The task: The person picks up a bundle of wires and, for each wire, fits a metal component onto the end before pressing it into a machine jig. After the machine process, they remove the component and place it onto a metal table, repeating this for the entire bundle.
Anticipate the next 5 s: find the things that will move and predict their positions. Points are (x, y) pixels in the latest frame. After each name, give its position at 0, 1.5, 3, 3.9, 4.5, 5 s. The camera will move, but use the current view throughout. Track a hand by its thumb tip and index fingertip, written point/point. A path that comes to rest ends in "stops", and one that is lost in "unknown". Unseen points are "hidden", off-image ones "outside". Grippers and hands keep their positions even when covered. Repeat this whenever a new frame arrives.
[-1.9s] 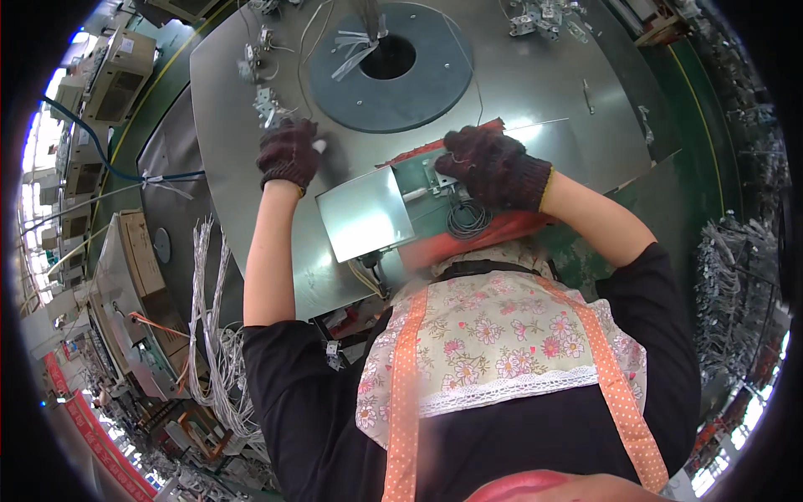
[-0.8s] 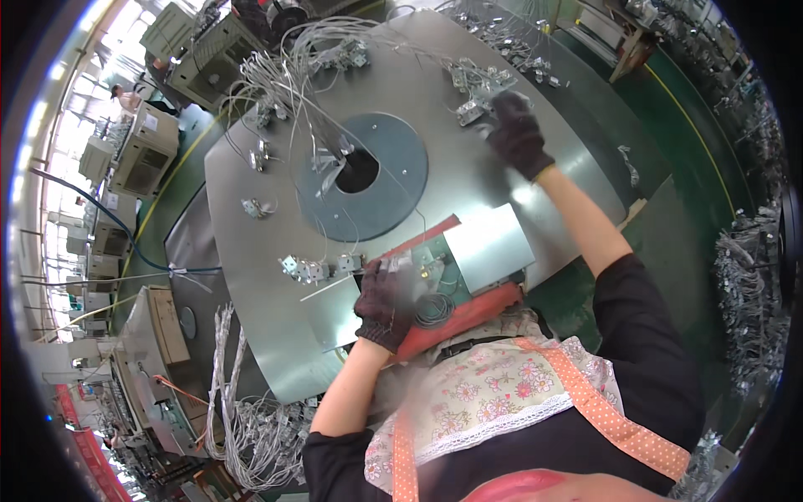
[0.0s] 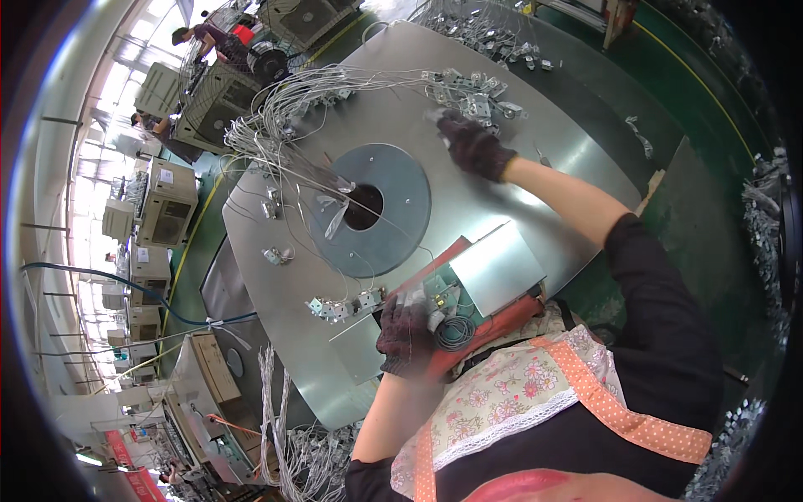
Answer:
metal thermostat with capillary wire: hidden hidden hidden (604, 181) (497, 324) (429, 297)
right hand: (443, 140)/(431, 122) (438, 111)/(429, 99) (484, 138)/(473, 120) (589, 178)/(583, 145) (522, 311)/(493, 294) (441, 292)/(408, 266)

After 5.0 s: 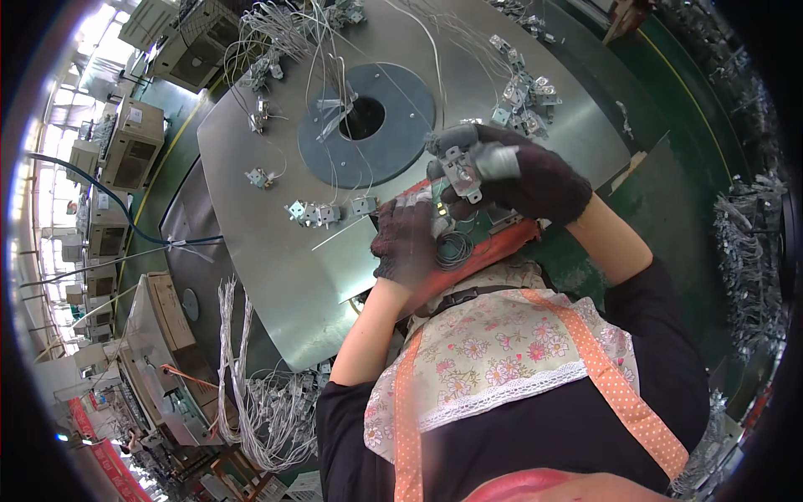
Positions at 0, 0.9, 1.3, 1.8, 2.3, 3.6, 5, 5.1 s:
metal thermostat with capillary wire: (415, 202) (379, 182) (304, 177) hidden hidden hidden hidden hidden
metal thermostat with capillary wire: (460, 171) (463, 163) (473, 164) (434, 214) (414, 209) (393, 223) (403, 206) (402, 204)
metal thermostat with capillary wire: hidden hidden hidden hidden hidden (517, 62) (560, 127) (513, 128)
left hand: (443, 224)/(426, 199) (386, 184)/(374, 176) (307, 178)/(303, 169) (349, 196)/(341, 186) (413, 222)/(406, 198) (419, 244)/(404, 213) (427, 227)/(411, 196) (430, 228)/(415, 196)
right hand: (481, 159)/(437, 142) (471, 181)/(448, 142) (478, 191)/(459, 141) (459, 215)/(440, 206) (436, 225)/(410, 185) (516, 70)/(517, 51) (603, 121)/(537, 84) (536, 107)/(490, 100)

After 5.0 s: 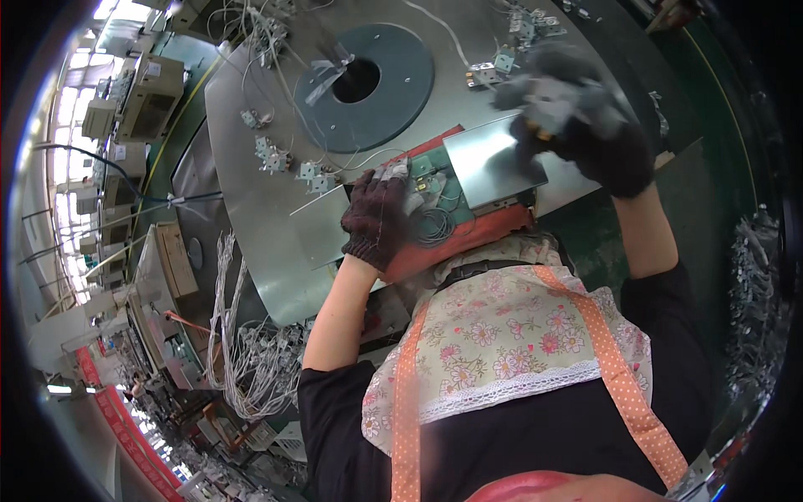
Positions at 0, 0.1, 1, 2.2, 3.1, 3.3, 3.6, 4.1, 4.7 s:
metal thermostat with capillary wire: (394, 172) (394, 171) (408, 164) (404, 171) (400, 168) (432, 161) (430, 157) (304, 156) hidden
metal thermostat with capillary wire: (550, 107) (499, 103) (489, 89) (451, 94) (441, 113) (486, 98) (527, 86) (468, 145) (417, 189)
left hand: (417, 196)/(404, 163) (420, 197)/(407, 163) (435, 186)/(416, 157) (427, 194)/(412, 170) (425, 195)/(419, 172) (435, 182)/(432, 174) (428, 166)/(423, 144) (324, 147)/(315, 139) (352, 165)/(349, 163)
right hand: (602, 107)/(529, 54) (528, 82)/(478, 70) (513, 86)/(478, 55) (454, 104)/(439, 78) (460, 133)/(433, 88) (491, 136)/(482, 87) (534, 100)/(525, 86) (468, 155)/(449, 122) (441, 187)/(420, 173)

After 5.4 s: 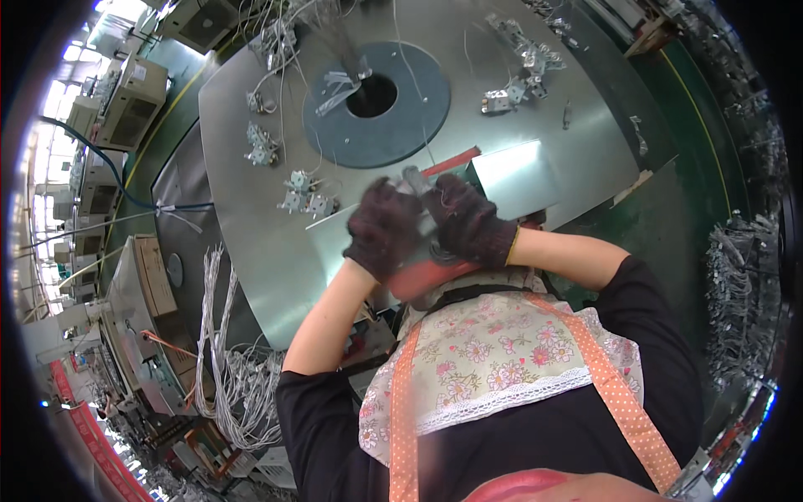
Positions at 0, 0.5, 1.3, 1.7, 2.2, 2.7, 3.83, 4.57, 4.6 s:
metal thermostat with capillary wire: (420, 201) (408, 199) (412, 192) (428, 186) (415, 193) (423, 183) (432, 209) (419, 205) (410, 208)
metal thermostat with capillary wire: hidden hidden (550, 63) (576, 81) (633, 131) (501, 129) (486, 137) (457, 144) (447, 138)
left hand: (419, 213)/(418, 194) (436, 223)/(421, 194) (443, 211)/(432, 183) (440, 210)/(434, 189) (436, 210)/(428, 193) (440, 199)/(437, 182) (441, 235)/(439, 205) (443, 228)/(441, 205) (438, 227)/(436, 205)
right hand: (438, 219)/(415, 180) (494, 142)/(485, 115) (568, 77)/(549, 55) (634, 24)/(635, 14) (617, 129)/(596, 108) (511, 113)/(484, 104) (487, 130)/(464, 124) (481, 140)/(449, 126) (484, 134)/(441, 119)

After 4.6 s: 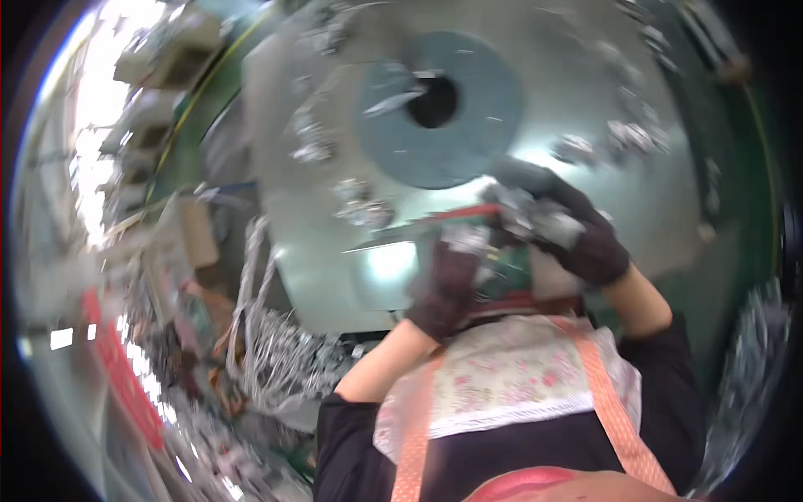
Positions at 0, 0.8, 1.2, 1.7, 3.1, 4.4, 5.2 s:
metal thermostat with capillary wire: (467, 238) (478, 216) (500, 217) (517, 239) hidden hidden hidden
metal thermostat with capillary wire: (517, 210) (524, 232) (539, 226) (580, 210) (479, 222) (470, 222) (470, 224)
metal thermostat with capillary wire: hidden hidden hidden hidden hidden (738, 262) (569, 212)
left hand: (488, 266)/(493, 242) (489, 237)/(491, 217) (503, 241)/(501, 234) (512, 246)/(513, 224) (492, 259)/(498, 231) (486, 253)/(481, 220) (491, 256)/(484, 221)
right hand: (557, 226)/(518, 176) (538, 273)/(513, 194) (543, 251)/(530, 188) (571, 232)/(572, 181) (489, 258)/(475, 226) (747, 264)/(733, 218) (589, 212)/(553, 178)

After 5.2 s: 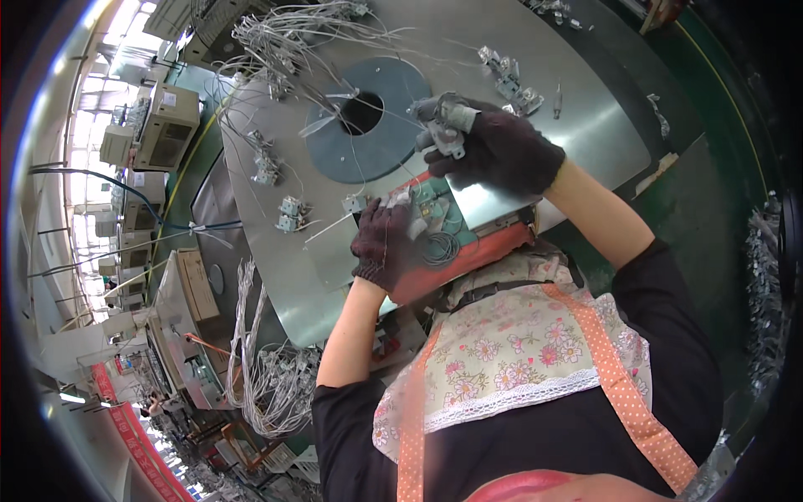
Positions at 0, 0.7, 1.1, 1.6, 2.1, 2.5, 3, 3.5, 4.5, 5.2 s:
metal thermostat with capillary wire: (397, 200) (411, 193) (417, 191) (402, 196) (407, 196) (407, 195) (354, 172) hidden hidden hidden
metal thermostat with capillary wire: (443, 132) (472, 131) (474, 136) (436, 148) (431, 152) (453, 153) (408, 212) (411, 208) (399, 200) (408, 195)
metal thermostat with capillary wire: hidden hidden hidden hidden hidden hidden hidden hidden (513, 97) (566, 94)
left hand: (426, 223)/(409, 194) (434, 212)/(414, 196) (428, 211)/(422, 196) (428, 219)/(415, 192) (429, 217)/(416, 192) (426, 217)/(419, 196) (361, 178)/(354, 169) (362, 197)/(356, 187) (431, 224)/(411, 194) (423, 221)/(418, 194)
right hand: (452, 119)/(422, 116) (473, 131)/(456, 102) (479, 132)/(456, 107) (459, 166)/(422, 123) (440, 170)/(419, 129) (457, 169)/(440, 131) (430, 216)/(406, 201) (426, 215)/(406, 197) (526, 108)/(512, 89) (568, 102)/(545, 65)

